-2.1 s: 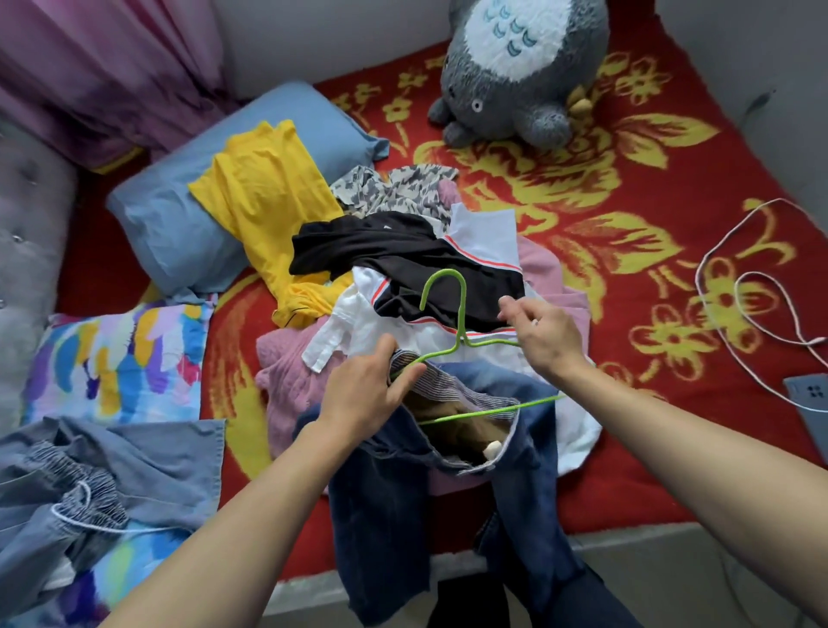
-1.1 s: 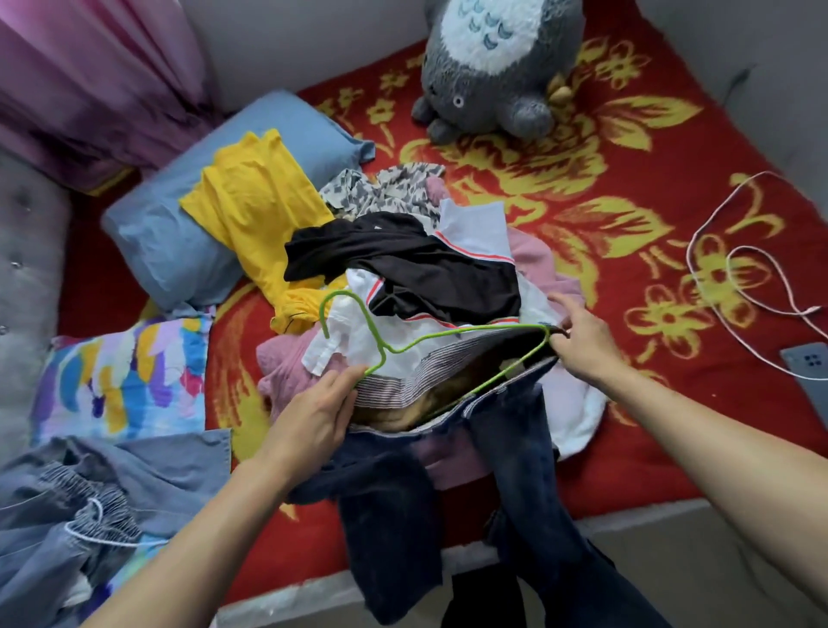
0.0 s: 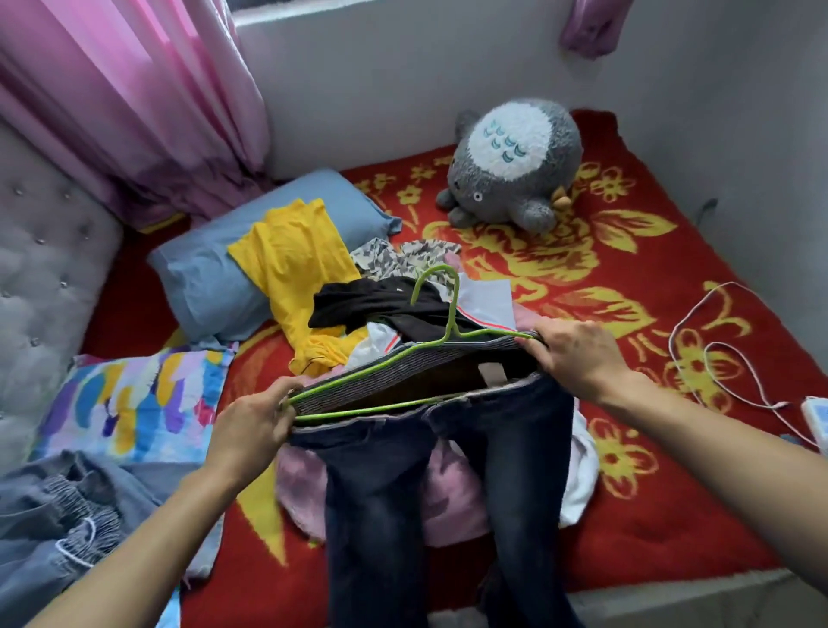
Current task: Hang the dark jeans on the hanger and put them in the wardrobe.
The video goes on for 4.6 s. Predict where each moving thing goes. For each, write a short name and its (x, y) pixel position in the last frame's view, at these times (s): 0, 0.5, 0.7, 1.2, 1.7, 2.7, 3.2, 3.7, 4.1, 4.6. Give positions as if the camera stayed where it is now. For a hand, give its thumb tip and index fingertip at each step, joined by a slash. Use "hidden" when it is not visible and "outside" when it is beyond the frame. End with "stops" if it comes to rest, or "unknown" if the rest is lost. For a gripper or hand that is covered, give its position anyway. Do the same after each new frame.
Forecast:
dark blue jeans: (437, 447) (434, 453) (444, 471) (440, 501) (441, 480) (426, 468) (411, 475) (401, 464) (372, 462) outside
green wire hanger: (446, 344) (449, 339) (454, 367) (469, 381) (480, 368) (386, 359) (384, 353) (373, 312) (286, 256) hidden
left hand: (285, 410)/(306, 384) (311, 416)/(311, 380) (318, 440)/(322, 430) (339, 445)/(332, 457) (348, 421)/(346, 437) (311, 413)/(298, 419) (294, 414)/(307, 406) (247, 402)/(267, 392) (128, 413)/(149, 370) outside
right hand: (521, 336)/(536, 337) (529, 332)/(553, 341) (523, 357)/(539, 352) (529, 383)/(538, 377) (542, 367)/(547, 365) (517, 354)/(516, 347) (497, 355)/(500, 339) (497, 307)/(510, 308) (430, 251)/(456, 254) outside/(153, 603)

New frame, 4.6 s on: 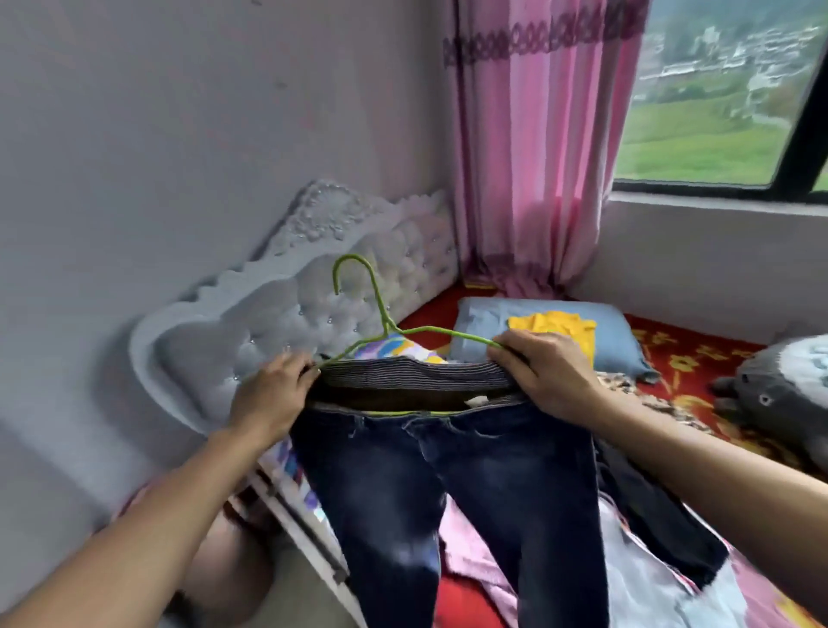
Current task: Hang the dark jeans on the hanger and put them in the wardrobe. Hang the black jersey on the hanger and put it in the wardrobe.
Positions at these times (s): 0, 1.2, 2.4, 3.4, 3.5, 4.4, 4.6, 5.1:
dark blue jeans: (453, 479) hidden outside outside outside outside hidden hidden
green wire hanger: (391, 334) hidden outside outside outside hidden hidden hidden
green wire hanger: hidden hidden hidden outside outside outside (61, 578) outside

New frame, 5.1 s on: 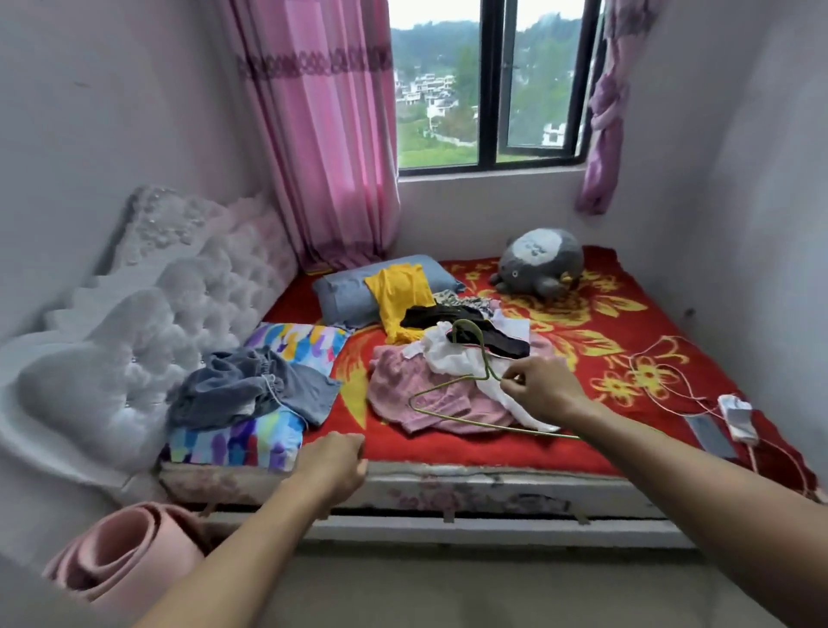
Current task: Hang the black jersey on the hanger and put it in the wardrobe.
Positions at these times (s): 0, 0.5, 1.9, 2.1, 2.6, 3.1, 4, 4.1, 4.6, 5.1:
green wire hanger: (489, 385) (550, 346) (557, 439) (564, 424) (564, 424) (564, 424) (564, 424) (564, 424) (564, 424) (577, 427)
black number 23 jersey: (466, 326) (466, 326) (479, 326) (478, 319) (469, 337) (454, 290) (458, 317) (462, 316) (468, 373) (465, 404)
left hand: (369, 456)/(360, 457) (422, 338)/(419, 342) (471, 350)/(472, 353) (470, 345)/(468, 347) (452, 374)/(443, 376) (395, 305)/(402, 305) (412, 243)/(401, 256) (419, 248)/(408, 262) (425, 351)/(416, 359) (426, 367)/(422, 376)
right hand: (501, 381)/(500, 389) (546, 315)/(551, 330) (536, 370)/(536, 369) (500, 361)/(499, 350) (524, 370)/(524, 366) (509, 284)/(503, 286) (510, 237)/(517, 253) (510, 247)/(518, 263) (500, 359)/(512, 369) (542, 391)/(543, 395)

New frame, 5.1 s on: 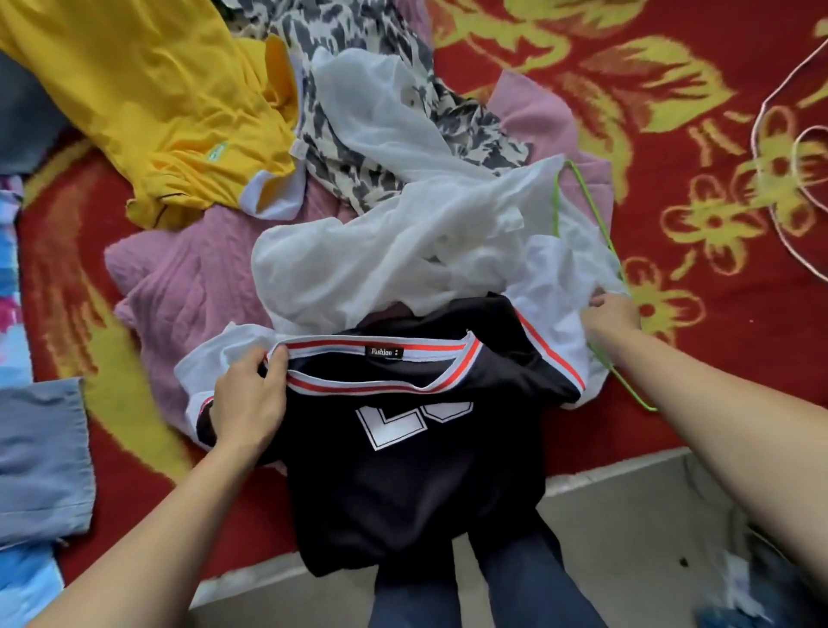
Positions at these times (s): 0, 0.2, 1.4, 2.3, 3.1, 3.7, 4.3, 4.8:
green wire hanger: (595, 285) (606, 321) (398, 323) (322, 351) (340, 337) (398, 305) (295, 148) hidden
black number 23 jersey: (414, 434) (415, 435) (413, 455) (401, 457) (393, 452) (378, 451) outside hidden
left hand: (276, 343)/(276, 371) (280, 341)/(283, 369) (334, 324)/(339, 351) (306, 347)/(303, 365) (326, 355)/(316, 361) (220, 367)/(216, 394) unknown
right hand: (580, 309)/(580, 318) (543, 338)/(557, 349) (395, 339)/(400, 326) (434, 344)/(459, 332) (396, 347)/(408, 336) (384, 320)/(398, 315) unknown

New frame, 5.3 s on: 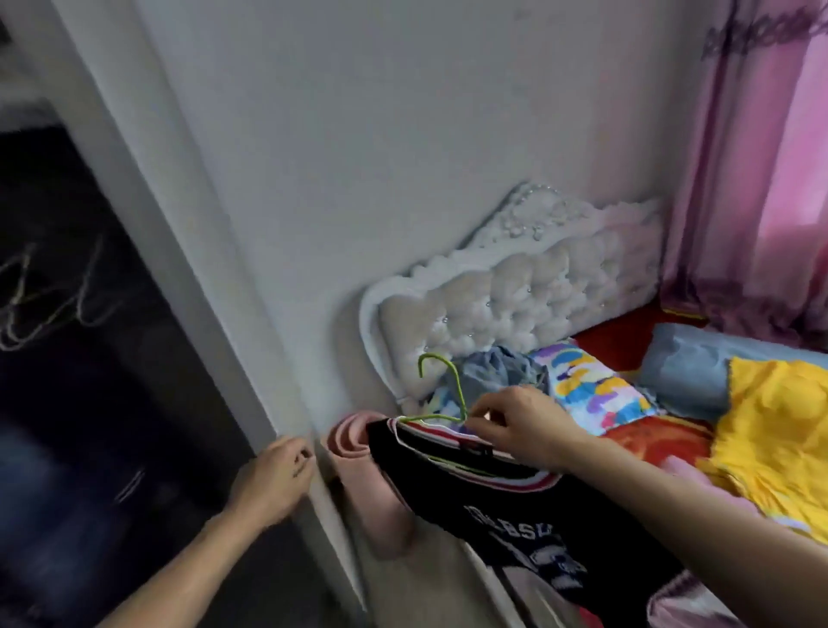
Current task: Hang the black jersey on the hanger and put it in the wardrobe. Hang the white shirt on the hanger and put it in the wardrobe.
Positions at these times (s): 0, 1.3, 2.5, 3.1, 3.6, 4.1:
green wire hanger: (462, 422) outside outside outside outside hidden
black number 23 jersey: (530, 531) outside outside outside outside hidden
pink wire hanger: hidden hidden (18, 250) outside (83, 354) (407, 452)
left hand: (315, 456)/(311, 462) outside outside outside (8, 397)/(6, 402) (278, 464)/(285, 459)
right hand: (463, 420)/(469, 425) outside (8, 243)/(20, 234) outside (71, 348)/(84, 350) (384, 448)/(400, 453)

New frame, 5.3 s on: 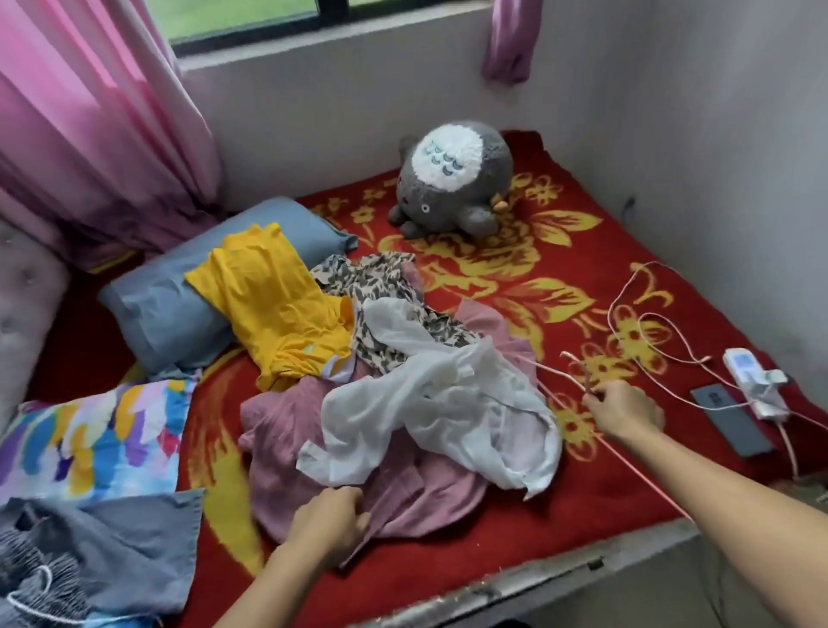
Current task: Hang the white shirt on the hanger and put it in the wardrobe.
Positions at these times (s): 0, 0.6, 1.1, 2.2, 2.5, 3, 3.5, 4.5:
pink wire hanger: (589, 404) (618, 383) (623, 413) (623, 413) (623, 413) (623, 413) (623, 413) (520, 313)
white shirt: (433, 401) (428, 402) (422, 408) (397, 397) (373, 431) (434, 488) (464, 514) (464, 511)
left hand: (367, 508)/(352, 519) (482, 403)/(485, 398) (489, 390)/(490, 394) (303, 411)/(306, 340) outside (268, 356)/(261, 387) (397, 374)/(395, 393) (393, 368)/(396, 383)
right hand: (585, 393)/(586, 397) (614, 381)/(615, 389) (543, 447)/(549, 454) (479, 331)/(495, 322) (508, 199)/(526, 240) (525, 327)/(538, 357) (510, 403)/(517, 408) (518, 293)/(518, 305)

